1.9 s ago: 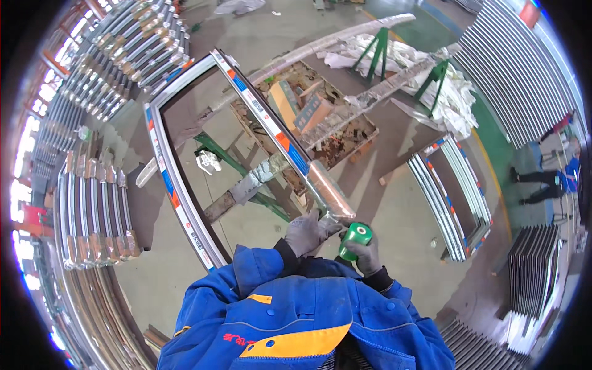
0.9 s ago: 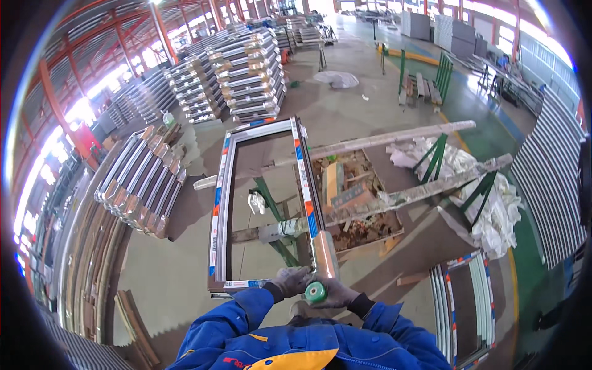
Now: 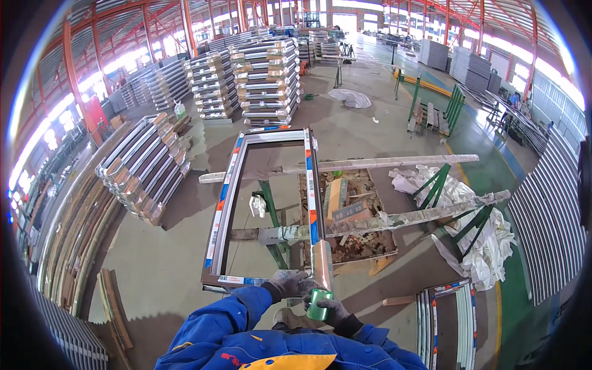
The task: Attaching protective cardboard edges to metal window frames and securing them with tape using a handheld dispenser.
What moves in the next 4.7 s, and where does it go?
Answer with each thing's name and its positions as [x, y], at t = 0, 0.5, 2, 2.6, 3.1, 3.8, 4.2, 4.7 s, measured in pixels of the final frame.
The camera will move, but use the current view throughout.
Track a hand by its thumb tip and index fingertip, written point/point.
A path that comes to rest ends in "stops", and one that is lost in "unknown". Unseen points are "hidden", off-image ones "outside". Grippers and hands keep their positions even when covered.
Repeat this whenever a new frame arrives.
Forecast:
green tape roll: [319, 304] [366, 303] [318, 238] [315, 234] stops
brown cardboard piece with green printed stripe: [352, 213] [352, 213] [352, 213] [352, 213] [352, 213] [355, 202] [363, 162] [251, 265]
left hand: [307, 289]/[303, 278] [306, 287]/[303, 276] [276, 291]/[271, 280] [273, 286]/[271, 277] [269, 278]/[266, 273] [267, 279]/[263, 276] [270, 275]/[264, 266] [237, 299]/[240, 284]
right hand: [318, 303]/[310, 292] [373, 300]/[366, 285] [312, 244]/[324, 226] [315, 245]/[325, 218] [356, 215]/[356, 204] [349, 210]/[349, 210] [375, 159]/[374, 155] [266, 248]/[262, 230]

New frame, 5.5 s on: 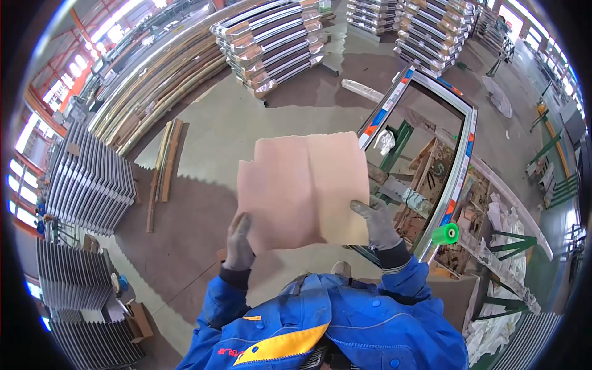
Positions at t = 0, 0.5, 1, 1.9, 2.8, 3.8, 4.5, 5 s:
brown cardboard piece with green printed stripe: [303, 191] [312, 163] [308, 178] [322, 193] [309, 190] [330, 204] [325, 201] [323, 197]
left hand: [254, 217]/[264, 212] [263, 184]/[268, 184] [271, 174]/[276, 169] [325, 183]/[329, 182] [314, 171]/[329, 182] [331, 175]/[339, 180] [335, 171]/[341, 182] [332, 167]/[339, 178]
right hand: [351, 207]/[345, 202] [354, 196]/[351, 190] [327, 190]/[318, 181] [333, 190]/[332, 178] [305, 187]/[310, 168] [329, 200]/[339, 187] stops

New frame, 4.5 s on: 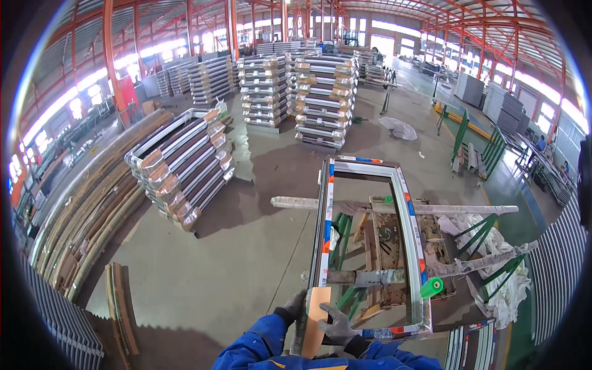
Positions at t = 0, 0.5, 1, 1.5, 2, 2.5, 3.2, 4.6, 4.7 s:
green tape roll: [431, 288] [431, 288] [431, 288] [431, 288] [426, 282] [431, 281] [329, 283] [304, 296] [307, 294]
brown cardboard piece with green printed stripe: [313, 321] [309, 319] [307, 318] [300, 325] [294, 322] [302, 320] [302, 328] [306, 331] [310, 327]
left hand: [303, 291]/[314, 296] [301, 289]/[311, 295] [303, 289]/[307, 292] [309, 300]/[306, 295] [304, 297]/[299, 293] [313, 298]/[308, 293] [311, 302]/[303, 294] [290, 291]/[295, 291] [292, 291]/[297, 293]
right hand: [319, 321]/[321, 307] [317, 321]/[319, 305] [315, 320]/[317, 303] [338, 329]/[343, 311] [425, 293]/[436, 274] [422, 290]/[445, 268] [335, 289]/[332, 271] [306, 308]/[302, 278] [307, 306]/[305, 277]

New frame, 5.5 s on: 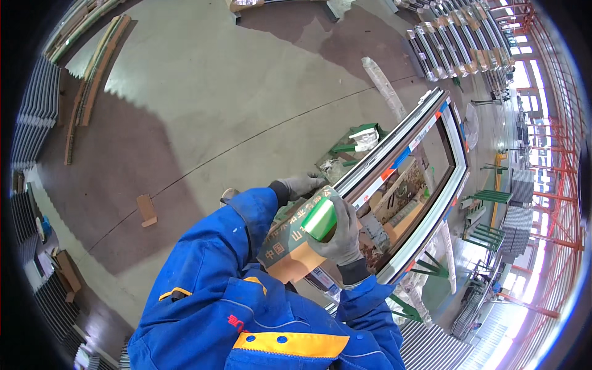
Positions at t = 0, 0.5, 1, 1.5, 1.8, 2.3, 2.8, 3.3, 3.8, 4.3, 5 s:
green tape roll: [320, 218] [298, 228] [316, 217] [353, 247] [337, 243] [306, 215] hidden hidden hidden [294, 181] [300, 182]
brown cardboard piece with green printed stripe: [294, 242] [294, 252] [292, 247] [306, 241] [297, 241] [281, 234] [280, 234] [301, 241] [301, 241] [297, 246] [298, 245]
left hand: [326, 181]/[324, 189] [307, 189]/[309, 196] [309, 189]/[310, 195] [311, 198]/[312, 204] [299, 199]/[302, 207] [285, 205]/[287, 203] [294, 193]/[294, 193] [302, 201]/[302, 203] [314, 195]/[311, 192] [305, 180]/[298, 176] [292, 168]/[314, 176]
right hand: [312, 232]/[337, 198] [291, 244]/[309, 209] [308, 234]/[330, 199] [345, 254]/[370, 229] [334, 251]/[354, 231] [304, 222]/[319, 201] [289, 211]/[304, 195] [338, 220]/[345, 205] [300, 202]/[301, 200] [302, 204]/[312, 204] [303, 204]/[319, 178]

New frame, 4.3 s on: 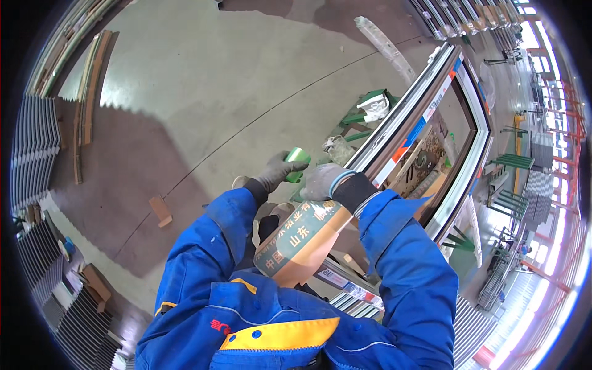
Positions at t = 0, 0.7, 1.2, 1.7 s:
green tape roll: [296, 165] [297, 169] [313, 153] [308, 155]
left hand: [306, 163]/[300, 158] [285, 154]/[313, 159] [326, 202]/[330, 184] [314, 207]/[322, 203]
right hand: [304, 192]/[316, 189] [302, 194]/[319, 161] [301, 170]/[327, 132] [295, 174]/[323, 128]

